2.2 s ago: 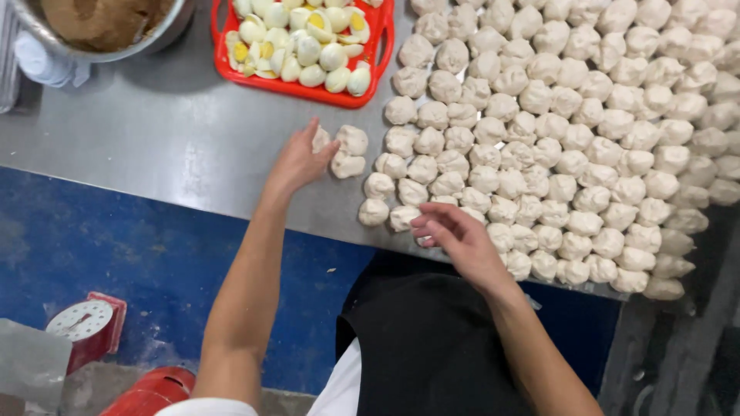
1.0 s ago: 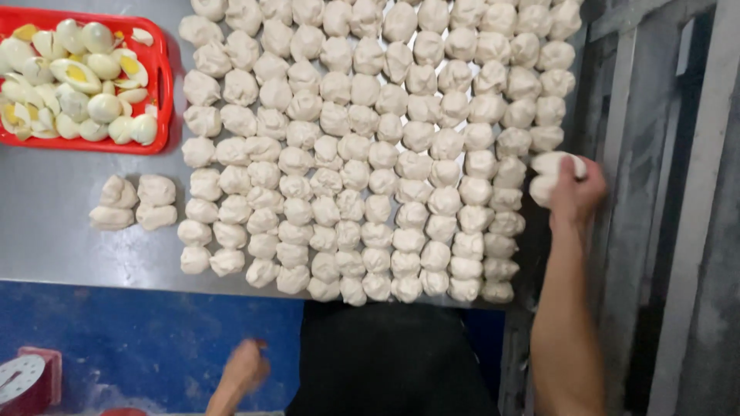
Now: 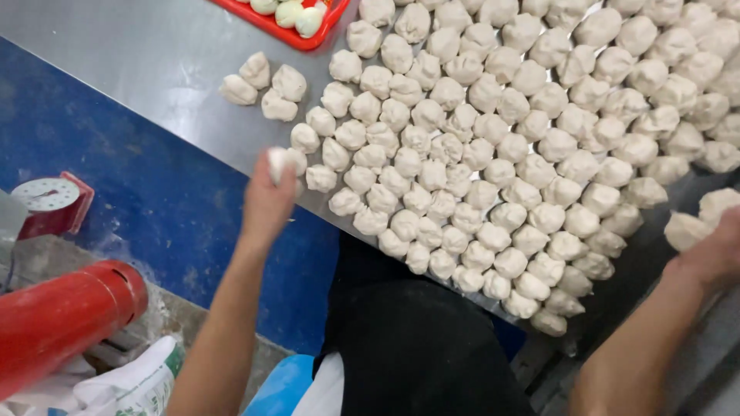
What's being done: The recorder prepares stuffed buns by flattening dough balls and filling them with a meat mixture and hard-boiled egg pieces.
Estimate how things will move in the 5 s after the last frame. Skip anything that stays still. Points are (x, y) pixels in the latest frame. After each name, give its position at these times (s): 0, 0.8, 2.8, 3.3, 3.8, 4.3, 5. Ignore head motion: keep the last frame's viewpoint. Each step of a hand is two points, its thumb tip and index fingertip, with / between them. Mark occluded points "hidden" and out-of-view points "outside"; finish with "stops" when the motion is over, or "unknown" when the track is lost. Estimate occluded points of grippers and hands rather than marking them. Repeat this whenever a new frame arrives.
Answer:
clump of dough balls: (283, 165) (276, 144) stops
clump of dough balls: (702, 222) (270, 171) (245, 112) stops
clump of dough balls: hidden hidden (211, 162) (243, 146) stops
clump of dough balls: hidden hidden outside (514, 248) (203, 136) (213, 112) (215, 108)
left hand: (292, 164)/(285, 153) (256, 131)/(277, 142) (221, 149)/(225, 148) (313, 119)/(296, 89) (216, 142)/(198, 119) (214, 123)/(181, 99) (465, 209)/(464, 196)
right hand: (735, 211)/outside (473, 231)/(473, 209) outside (513, 246)/(531, 242) (401, 227)/(427, 192) (513, 228)/(532, 201) outside

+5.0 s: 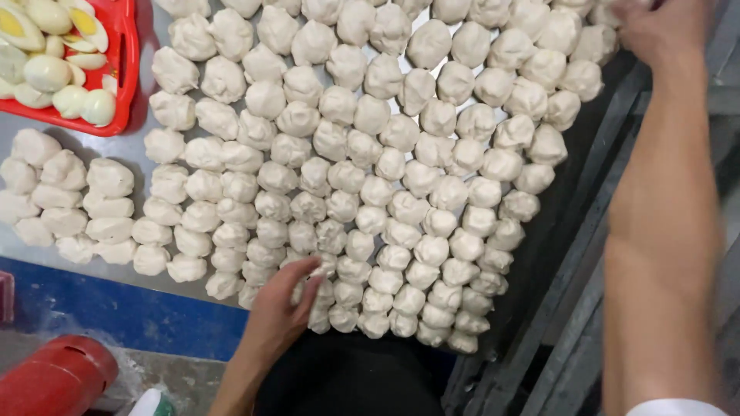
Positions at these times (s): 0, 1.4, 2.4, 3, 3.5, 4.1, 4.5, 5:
clump of dough balls: (613, 10) outside outside outside outside outside outside hidden
clump of dough balls: hidden (522, 260) outside outside stops
clump of dough balls: hidden hidden hidden hidden (556, 77) (333, 305) (100, 306) outside
clump of dough balls: hidden hidden hidden hidden hidden (581, 149) (474, 212) (299, 313)
left hand: (318, 280)/(316, 261) outside outside (159, 298)/(135, 257) (349, 315)/(349, 286) (306, 278)/(324, 254) (64, 313)/(65, 287) outside
right hand: (643, 8)/(639, 0) (519, 283)/(516, 279) (213, 380)/(224, 337) (532, 167)/(552, 148) (580, 56)/(583, 52) (571, 145)/(592, 138) unknown

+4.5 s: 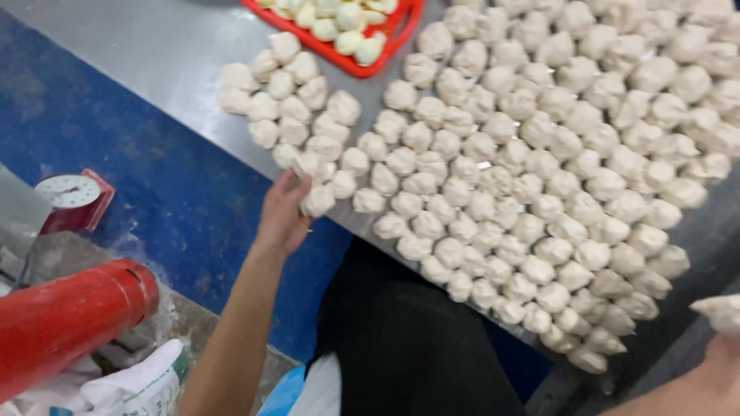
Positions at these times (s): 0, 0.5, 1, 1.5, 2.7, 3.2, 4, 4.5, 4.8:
clump of dough balls: (313, 188) (230, 121) stops
clump of dough balls: (643, 251) (489, 258) (295, 194) (227, 28) (250, 53) stops
clump of dough balls: hidden hidden hidden hidden (632, 294) (451, 275) (201, 61) (206, 78) (206, 78)
clump of dough balls: hidden hidden hidden hidden hidden (653, 337) (523, 292) (315, 212) (165, 94)
left hand: (307, 177)/(306, 161) (259, 126)/(224, 106) (295, 172)/(308, 169) (243, 58)/(223, 25) (591, 297)/(598, 269) (471, 275)/(469, 254) (215, 75)/(178, 43) (333, 210)/(339, 207) (186, 84)/(178, 73)

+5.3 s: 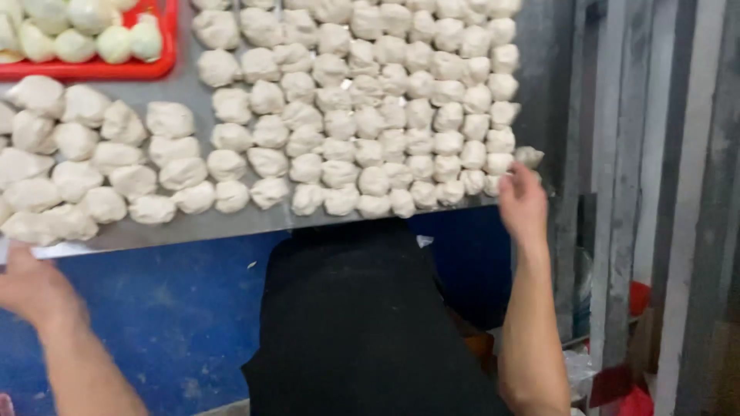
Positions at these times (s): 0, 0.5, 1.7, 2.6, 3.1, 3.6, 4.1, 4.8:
dough ball: (522, 187) (534, 168) (160, 284) outside stops
piece of bun dough: (528, 157) (545, 145) (190, 171) outside outside outside outside outside
left hand: (25, 243)/(20, 234) (367, 201)/(361, 183) (184, 277)/(168, 259) outside outside outside outside outside
right hand: (499, 180)/(507, 165) (539, 137)/(547, 131) (239, 116)/(226, 120) outside outside outside outside outside

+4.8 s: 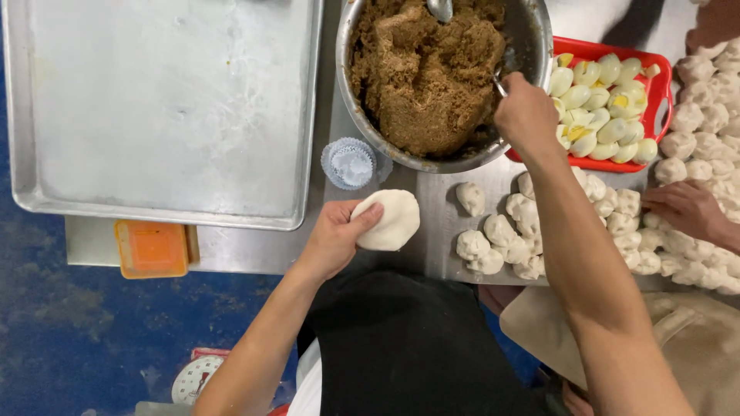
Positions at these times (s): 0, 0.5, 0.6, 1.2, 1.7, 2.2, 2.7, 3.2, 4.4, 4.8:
piece of bun dough: (386, 220) (379, 210) (382, 200) (405, 181) (415, 131) (378, 153) (409, 164) (413, 134) (450, 173) (393, 230)
metal spoon: (498, 83) (473, 147) (464, 148) (464, 152) (464, 158) (466, 144) (457, 154) (466, 144) (521, 153) (487, 146)
left hand: (375, 210)/(391, 210) (379, 202)/(386, 192) (382, 194)/(389, 185) (402, 172)/(412, 167) (397, 120)/(418, 116) (372, 143)/(383, 131) (398, 151)/(411, 144) (420, 132)/(418, 117) (443, 168)/(450, 153) (387, 224)/(398, 213)
right hand: (513, 99)/(511, 79) (492, 176)/(486, 159) (479, 185)/(475, 163) (485, 168)/(476, 165) (483, 197)/(482, 173) (481, 181)/(477, 157) (472, 187)/(464, 166) (474, 196)/(477, 164) (524, 197)/(525, 178) (487, 166)/(489, 146)

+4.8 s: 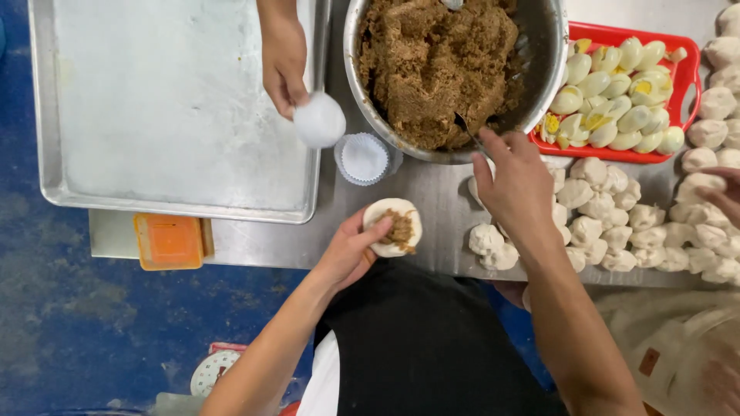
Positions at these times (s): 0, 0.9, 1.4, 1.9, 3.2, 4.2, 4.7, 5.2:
piece of bun dough: (392, 226) (359, 190) (393, 172) (434, 177) (442, 153) (440, 164) (453, 188) (451, 200)
metal spoon: (474, 136) (503, 123) stops
hard-boiled egg pieces: hidden hidden (621, 90) (456, 168) (439, 158) (435, 170) (453, 187) (449, 198)
left hand: (385, 221)/(396, 209) (353, 189)/(362, 172) (396, 185)/(394, 155) (427, 179)/(436, 158) (448, 176)/(438, 137) (444, 189)/(437, 144) (448, 194)/(455, 161) (439, 206)/(466, 178)
right hand: (482, 154)/(483, 133) (573, 142)/(567, 140) (611, 95)/(628, 87) (471, 176)/(477, 159) (460, 191)/(463, 171) (480, 186)/(497, 166) (481, 210)/(498, 182) (469, 218)/(482, 187)

